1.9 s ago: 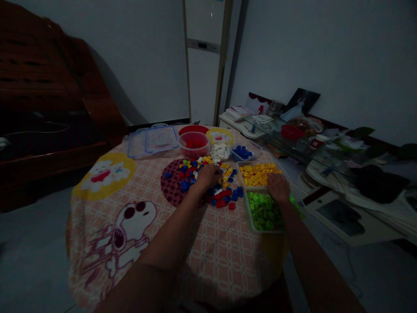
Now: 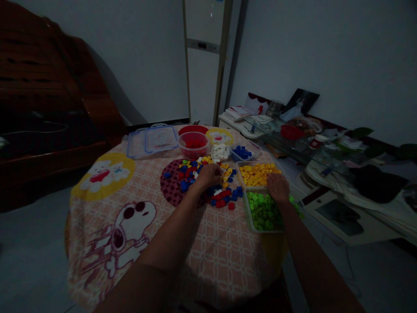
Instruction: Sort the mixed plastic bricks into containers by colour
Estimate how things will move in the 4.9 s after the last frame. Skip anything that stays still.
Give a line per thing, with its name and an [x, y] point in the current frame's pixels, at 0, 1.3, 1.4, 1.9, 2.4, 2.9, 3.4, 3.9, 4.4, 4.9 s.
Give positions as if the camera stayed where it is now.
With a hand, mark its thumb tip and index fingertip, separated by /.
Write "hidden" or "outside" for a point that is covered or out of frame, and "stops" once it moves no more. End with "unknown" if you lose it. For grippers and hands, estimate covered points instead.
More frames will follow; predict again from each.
yellow plastic brick: hidden hidden hidden [223, 169] [244, 173] hidden hidden hidden hidden hidden
yellow plastic brick: hidden hidden hidden hidden hidden hidden [222, 181] [240, 174] hidden hidden
left hand: [218, 178]/[221, 177] [223, 174]/[230, 171] [225, 176]/[231, 175] [222, 174]/[224, 171] [242, 180]/[247, 175] [219, 170]/[223, 167] [220, 180]/[223, 180] [237, 179]/[241, 174] [229, 176]/[234, 173] [224, 187]/[226, 186]

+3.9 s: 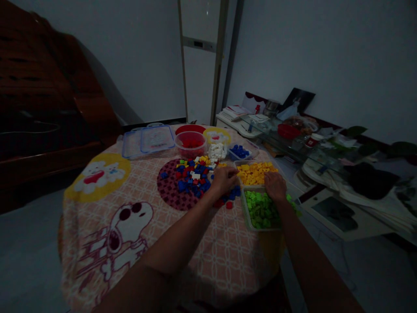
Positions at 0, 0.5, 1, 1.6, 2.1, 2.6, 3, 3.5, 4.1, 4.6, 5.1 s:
yellow plastic brick: hidden hidden [223, 180] [239, 174] hidden hidden hidden hidden hidden hidden hidden
left hand: [235, 178]/[239, 173] [227, 175]/[232, 172] [222, 186]/[224, 185] [238, 180]/[239, 174] [229, 174]/[235, 168] [226, 171]/[227, 169] [222, 169]/[226, 167] [226, 174]/[227, 171] [219, 170]/[225, 164] [223, 170]/[225, 169] [224, 167]/[227, 164]

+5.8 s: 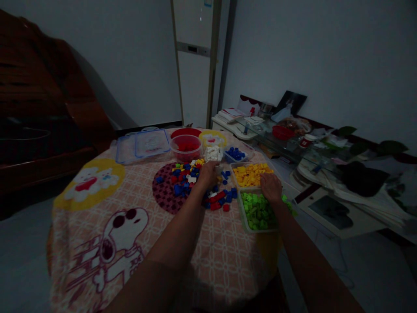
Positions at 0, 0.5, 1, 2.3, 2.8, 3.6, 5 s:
yellow plastic brick: hidden hidden hidden [219, 181] [230, 168] hidden hidden
left hand: [214, 169]/[219, 165] [216, 176]/[216, 177] [215, 175]/[217, 175] [217, 179]/[220, 178] [227, 172]/[229, 167] [205, 164]/[209, 158] [216, 176]/[219, 175]
right hand: [262, 178]/[260, 176] [262, 178]/[259, 176] [262, 178]/[259, 175] [262, 177]/[259, 176] [262, 178]/[259, 176] [262, 178]/[259, 176] [224, 196]/[217, 188]

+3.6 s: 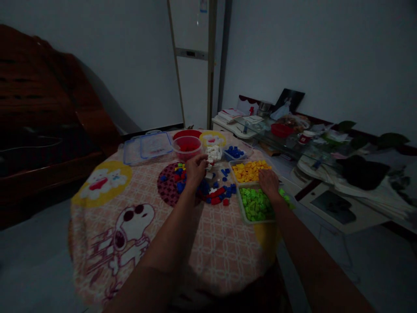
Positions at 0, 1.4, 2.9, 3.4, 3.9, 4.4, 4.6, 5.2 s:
pile of mixed plastic bricks: [202, 184] [195, 176] stops
blue plastic brick: hidden hidden hidden [216, 166] [217, 159] [226, 154] hidden hidden
left hand: [205, 162]/[208, 157] [216, 174]/[219, 172] [176, 160]/[180, 158] [170, 160]/[173, 158] stops
right hand: [261, 174]/[258, 172] [223, 191]/[217, 184] [223, 157]/[219, 157] [216, 168]/[213, 164] [219, 160]/[215, 159] [228, 155]/[226, 152] [227, 156]/[228, 147] [241, 150]/[237, 149]

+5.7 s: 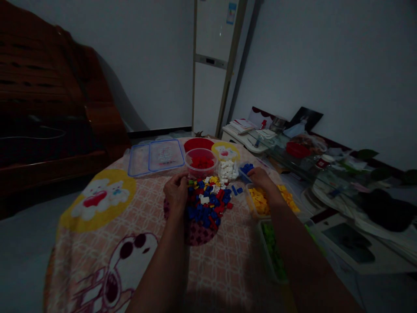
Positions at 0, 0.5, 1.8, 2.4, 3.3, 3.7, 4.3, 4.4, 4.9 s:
blue plastic brick: [235, 190] [235, 190] [234, 189] [250, 173] hidden hidden hidden hidden hidden
white plastic brick: hidden hidden hidden hidden [222, 188] [223, 185] [235, 168] hidden hidden
right hand: [252, 179]/[246, 179] [256, 172]/[250, 169] [238, 192]/[232, 192] [250, 175]/[250, 169] [227, 187]/[223, 188] [222, 183]/[223, 187] [236, 171]/[238, 165] [238, 171]/[240, 164] [231, 183]/[227, 184]

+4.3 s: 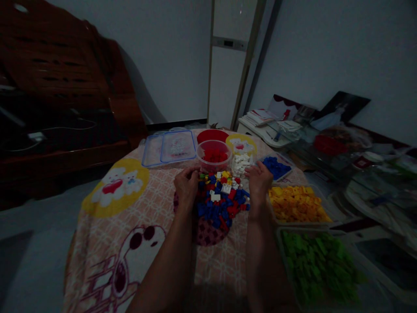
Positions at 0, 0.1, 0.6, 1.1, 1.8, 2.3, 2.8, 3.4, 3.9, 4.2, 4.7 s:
right hand: [252, 167]/[255, 160] [255, 167]/[257, 159] [246, 179]/[241, 181] [243, 185]/[242, 186] [254, 168]/[251, 165] [252, 193]/[249, 191] unknown

